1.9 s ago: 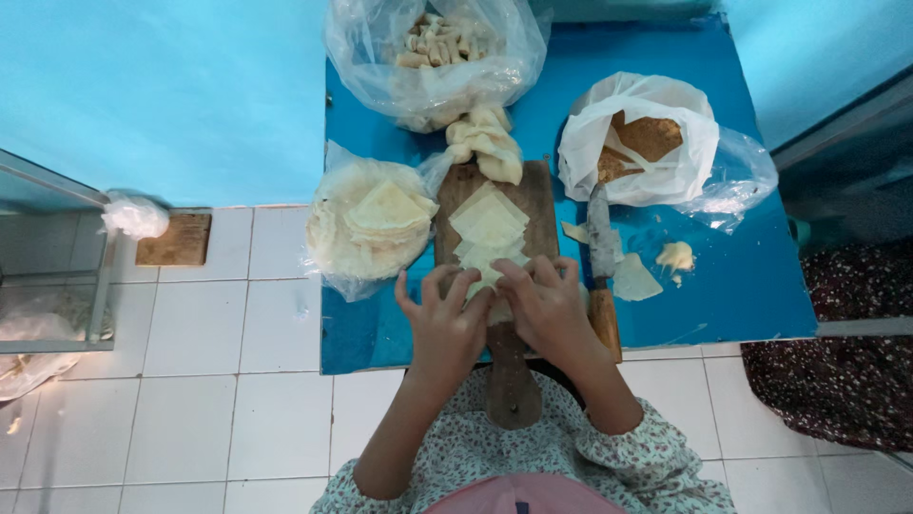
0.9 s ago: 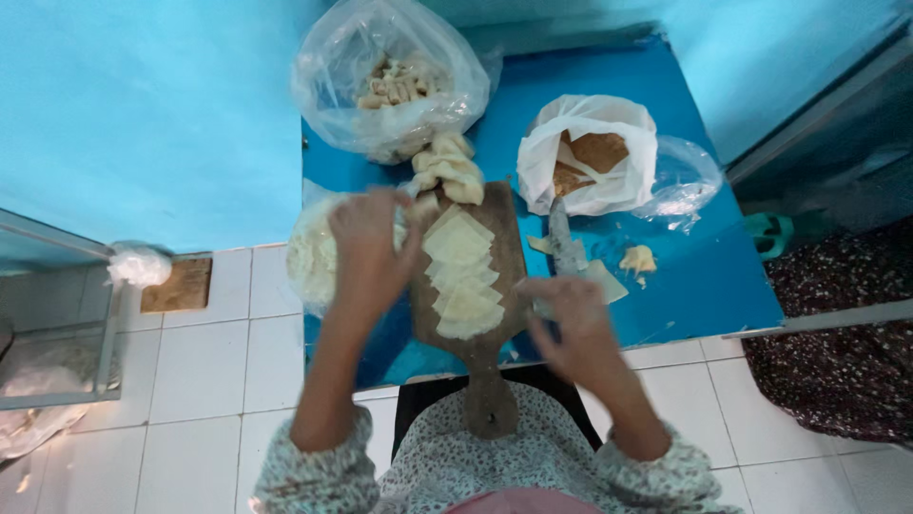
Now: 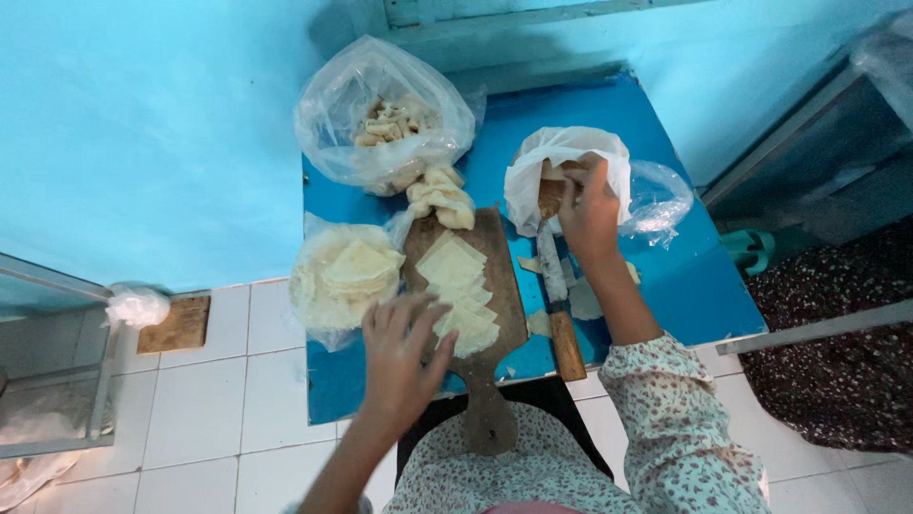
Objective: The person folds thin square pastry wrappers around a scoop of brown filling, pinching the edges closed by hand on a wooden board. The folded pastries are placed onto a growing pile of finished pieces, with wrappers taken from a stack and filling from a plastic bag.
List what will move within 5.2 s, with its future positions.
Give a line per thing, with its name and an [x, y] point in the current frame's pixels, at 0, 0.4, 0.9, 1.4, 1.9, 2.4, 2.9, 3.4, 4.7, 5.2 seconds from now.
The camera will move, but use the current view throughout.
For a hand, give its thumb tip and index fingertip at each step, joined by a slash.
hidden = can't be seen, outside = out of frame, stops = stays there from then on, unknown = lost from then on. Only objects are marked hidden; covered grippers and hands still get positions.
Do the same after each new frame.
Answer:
white plastic spoon: [559, 171] [561, 172] [561, 179] [579, 217] [485, 326] [470, 332] [467, 344] [578, 183] [478, 325] [536, 257]
left hand: [452, 334]/[446, 307] [439, 355]/[428, 333] [437, 359]/[425, 338] [434, 361]/[418, 341] [432, 357]/[417, 343] [431, 348]/[416, 334] [432, 349]/[422, 332] [430, 353]/[416, 340] [434, 349]/[422, 339] [435, 346]/[423, 338]
right hand: [564, 175]/[580, 155] [565, 179]/[578, 144] [560, 181]/[584, 157] [599, 236]/[644, 212] [512, 335]/[535, 308] [494, 347]/[497, 335] [494, 355]/[492, 346] [583, 193]/[591, 177] [512, 332]/[523, 322] [566, 278]/[587, 271]

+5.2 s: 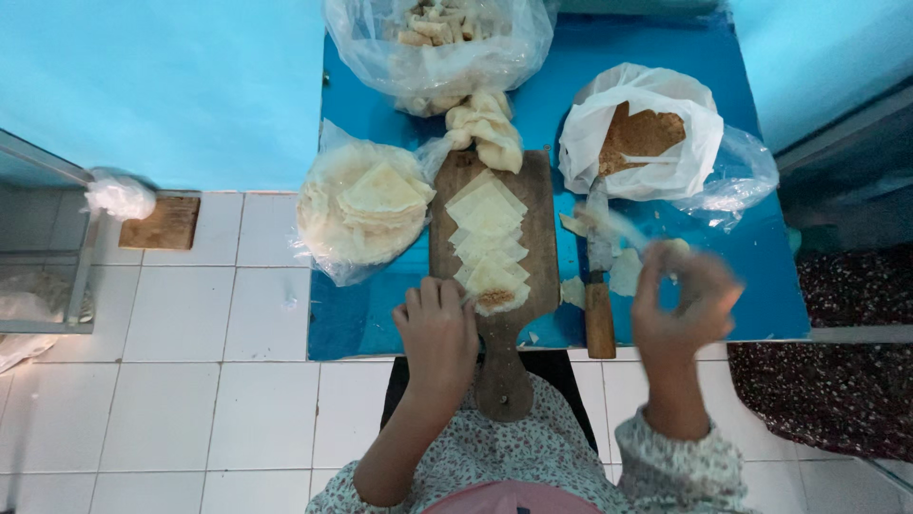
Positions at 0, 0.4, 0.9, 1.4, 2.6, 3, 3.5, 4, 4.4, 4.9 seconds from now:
white plastic spoon: [609, 220] [642, 152] stops
left hand: [471, 304]/[459, 293] [459, 307]/[452, 300] [459, 314]/[450, 298] [470, 316]/[463, 305] [490, 310]/[492, 293] [491, 312]/[491, 290] [478, 323]/[490, 300] [478, 310]/[488, 291] [481, 311]/[488, 289] [477, 292]/[479, 288]
right hand: [650, 252]/[687, 250] [550, 279]/[571, 243] [518, 295]/[537, 248] [509, 301]/[537, 252] [502, 300]/[531, 275] [503, 299]/[533, 270] [512, 313]/[526, 267] [507, 311]/[509, 281] [504, 299]/[497, 257] [501, 287]/[484, 226]

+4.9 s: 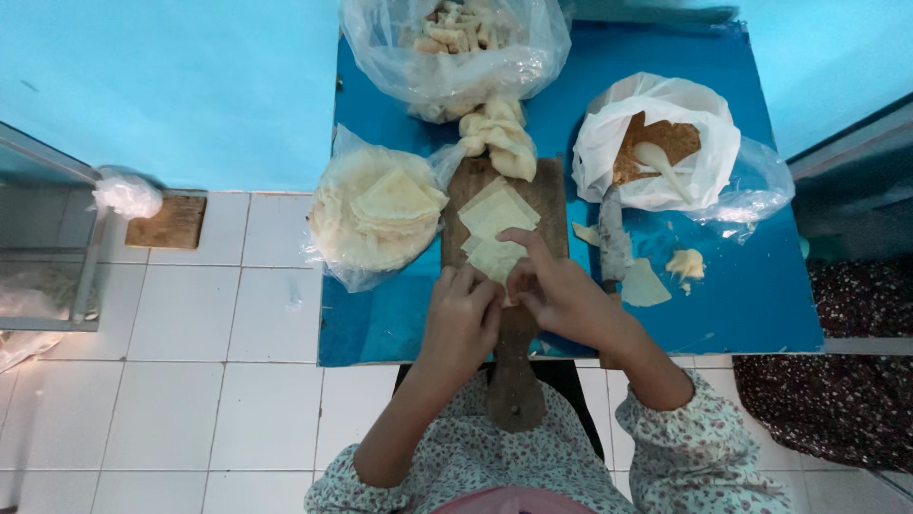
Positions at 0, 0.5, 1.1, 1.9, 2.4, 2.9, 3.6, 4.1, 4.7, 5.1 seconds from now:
thin pastry wrapper: [506, 293] [505, 289] [505, 290] [508, 277] [503, 273] [501, 275] [491, 261] [555, 305] [538, 34] outside
left hand: [495, 303]/[497, 299] [494, 314]/[497, 298] [490, 305]/[500, 294] [492, 292]/[504, 278] [495, 290]/[495, 280] [486, 293]/[491, 284] [477, 269]/[478, 252] [532, 312]/[550, 288] [514, 51]/[526, 36] [524, 210]/[529, 162]
right hand: [519, 298]/[503, 237] [524, 305]/[514, 269] [522, 293]/[507, 242] [519, 296]/[506, 258] [515, 289]/[505, 259] [516, 286]/[504, 251] [510, 275]/[496, 247] [556, 291]/[559, 222] [722, 202]/[763, 167] [705, 193]/[710, 151]

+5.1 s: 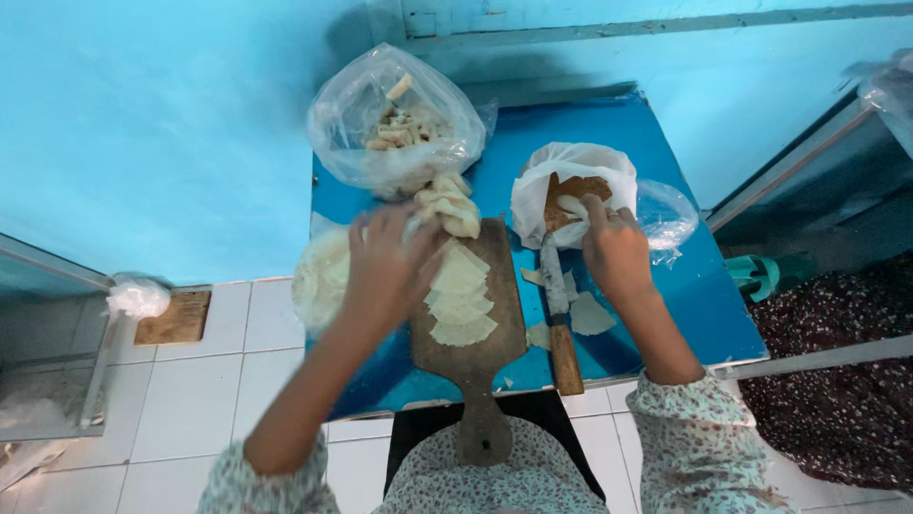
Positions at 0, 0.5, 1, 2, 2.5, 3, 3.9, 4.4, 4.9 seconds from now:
white plastic spoon: [576, 208] [569, 206] [583, 200] [584, 203] [544, 277] [468, 321] [466, 334] [464, 320] [543, 254]
left hand: [437, 259]/[432, 224] [442, 341]/[422, 318] [436, 332]/[428, 322] [424, 332]/[415, 313] [419, 332]/[412, 312] [410, 332]/[405, 311] [411, 329]/[402, 308] stops
right hand: [593, 230]/[586, 198] [573, 228]/[566, 196] [579, 199]/[589, 175] [592, 196]/[612, 174] [567, 271]/[583, 239] [490, 320]/[498, 300] [490, 333]/[487, 328] [486, 328]/[492, 318] [551, 263]/[565, 258]

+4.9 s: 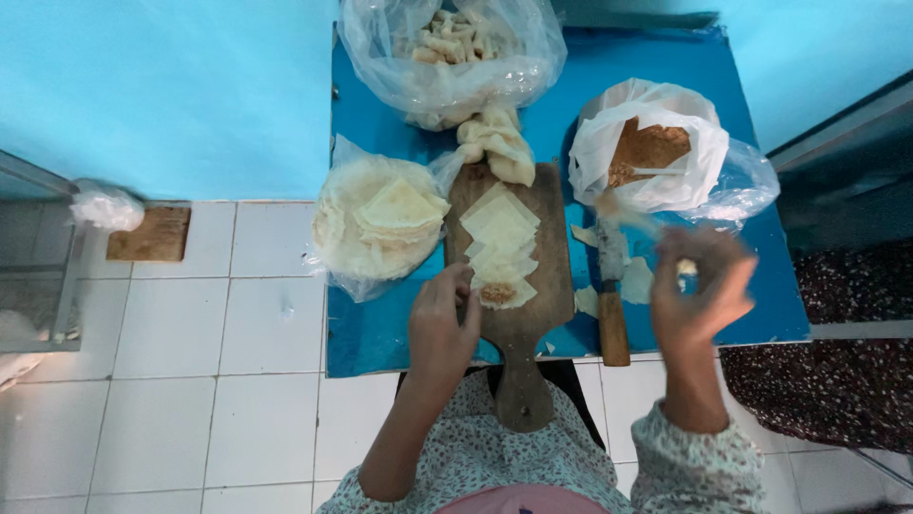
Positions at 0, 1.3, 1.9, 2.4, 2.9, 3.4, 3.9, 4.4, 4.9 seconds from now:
white plastic spoon: [631, 217] [647, 158] stops
thin pastry wrapper: [504, 291] [500, 290] [510, 309] [512, 308] [512, 310] [508, 297] stops
thin pastry wrapper: [504, 268] [504, 268] [516, 280] [522, 280] [521, 268] stops
left hand: [475, 294]/[467, 269] [481, 294]/[474, 268] [492, 314]/[491, 283] [500, 317]/[498, 285] [501, 322]/[494, 307] [506, 318]/[501, 312] [515, 319]/[513, 308] stops
right hand: [667, 234]/[697, 232] [532, 292]/[544, 254] [547, 312]/[558, 271] [544, 315]/[568, 268] [543, 313]/[593, 268] [518, 316]/[552, 279] [523, 313]/[566, 281] stops

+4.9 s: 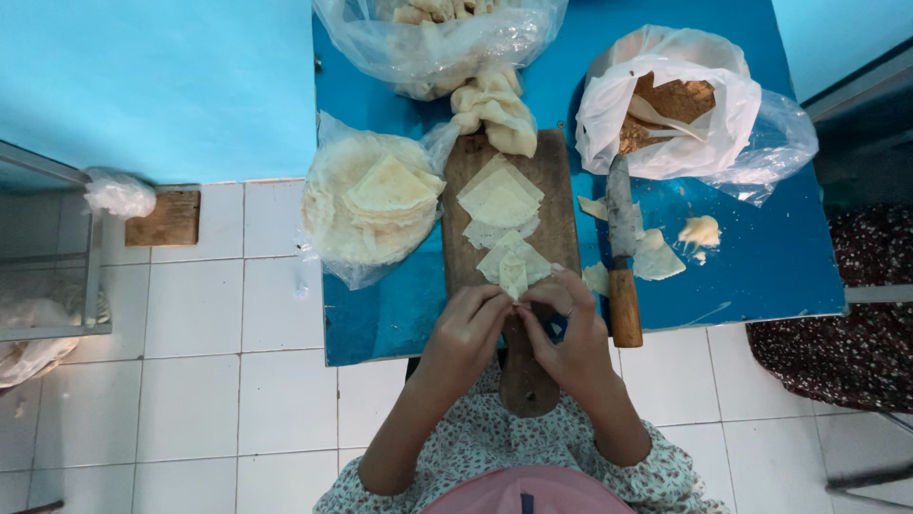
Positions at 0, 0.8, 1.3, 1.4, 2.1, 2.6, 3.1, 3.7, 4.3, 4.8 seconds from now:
thin pastry wrapper: [514, 281] [515, 279] [514, 279] [513, 278] [516, 276] [515, 277] [517, 268] [514, 266] [504, 255] [483, 286]
left hand: [506, 315]/[508, 298] [495, 316]/[509, 294] [506, 309]/[510, 297] [506, 304]/[510, 293] [510, 286]/[510, 269] [506, 293]/[509, 286] [503, 279]/[509, 277] [500, 281]/[507, 268] [490, 289]/[489, 274] [489, 303]/[483, 292]
right hand: [523, 310]/[561, 269] [527, 320]/[547, 279] [526, 300]/[542, 237] [526, 298]/[540, 228] [524, 306]/[527, 289] [525, 289]/[531, 234] [526, 280]/[535, 267] [528, 271]/[534, 253] [523, 269]/[519, 247] [526, 258]/[580, 203]

